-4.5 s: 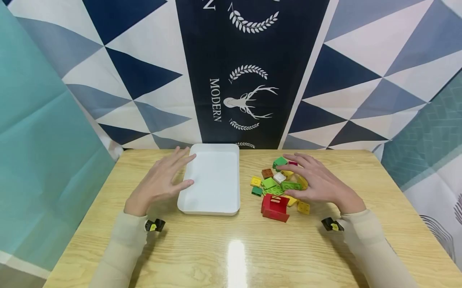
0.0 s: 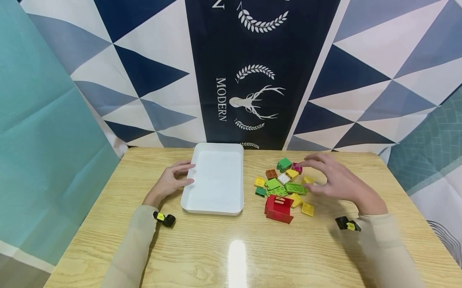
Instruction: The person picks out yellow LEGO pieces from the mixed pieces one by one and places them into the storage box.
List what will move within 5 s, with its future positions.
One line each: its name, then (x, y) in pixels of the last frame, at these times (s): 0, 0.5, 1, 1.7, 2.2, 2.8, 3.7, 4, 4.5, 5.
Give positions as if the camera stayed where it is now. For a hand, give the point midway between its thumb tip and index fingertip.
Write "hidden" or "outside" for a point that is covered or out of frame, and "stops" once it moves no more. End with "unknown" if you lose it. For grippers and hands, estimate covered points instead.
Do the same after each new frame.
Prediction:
yellow sloped LEGO brick: (309, 181) (309, 181) (309, 181) (309, 183) (310, 184) (310, 183) (311, 176) (311, 172) stops
right hand: (309, 177) (312, 182) (311, 187) (310, 190) (311, 189) (311, 189) (312, 179) stops

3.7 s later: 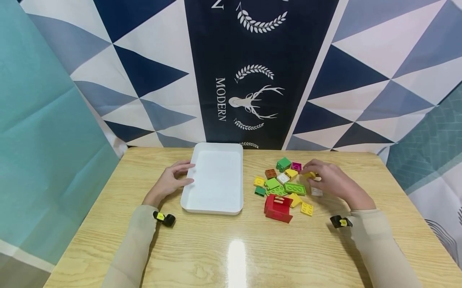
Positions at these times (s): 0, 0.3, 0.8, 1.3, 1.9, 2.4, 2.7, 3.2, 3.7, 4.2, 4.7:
yellow sloped LEGO brick: (310, 175) (310, 171) (306, 175) (307, 172) (310, 159) (305, 160) (300, 158) (290, 154) (281, 149) (269, 146) (258, 143)
right hand: (311, 178) (312, 175) (308, 179) (309, 176) (312, 163) (307, 163) (302, 163) (293, 159) (285, 153) (273, 151) (262, 147)

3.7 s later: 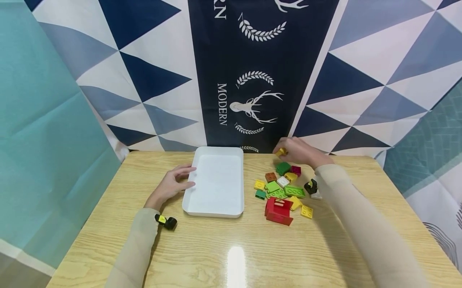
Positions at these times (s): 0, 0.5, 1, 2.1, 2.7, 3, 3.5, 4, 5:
yellow sloped LEGO brick: (281, 152) (269, 150) (258, 146) (230, 142) (227, 148) (226, 153) (226, 160) stops
right hand: (284, 156) (273, 154) (262, 150) (235, 147) (232, 153) (231, 158) (229, 165) (230, 167) (226, 166)

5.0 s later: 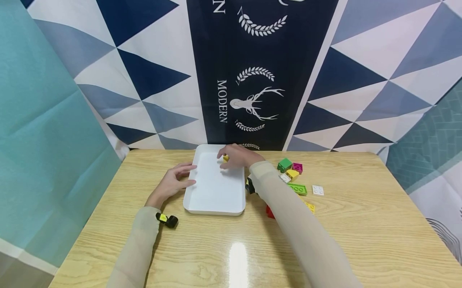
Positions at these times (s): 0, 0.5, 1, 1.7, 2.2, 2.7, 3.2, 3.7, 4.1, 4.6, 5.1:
right hand: (226, 164) (226, 162) (227, 155) (234, 156) (239, 160) (248, 165) (257, 166) (264, 167) (264, 178) (263, 183) (263, 187)

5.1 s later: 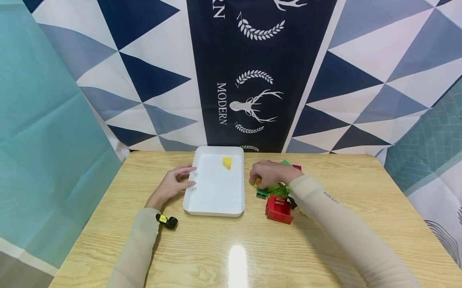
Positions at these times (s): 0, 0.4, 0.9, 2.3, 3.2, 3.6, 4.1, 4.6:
yellow square LEGO piece: (258, 182) (258, 181) (258, 182) (254, 163) (245, 160) (238, 163) (229, 164) (224, 167)
right hand: (262, 188) (264, 190) (264, 190) (259, 170) (250, 168) (243, 169) (235, 171) (230, 174)

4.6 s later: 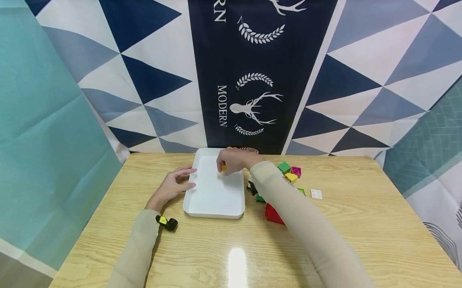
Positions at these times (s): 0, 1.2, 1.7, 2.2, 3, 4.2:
yellow square LEGO piece: (224, 168) (225, 179) (225, 179) stops
right hand: (230, 175) (233, 186) (234, 186) (230, 188) (230, 188) (238, 179)

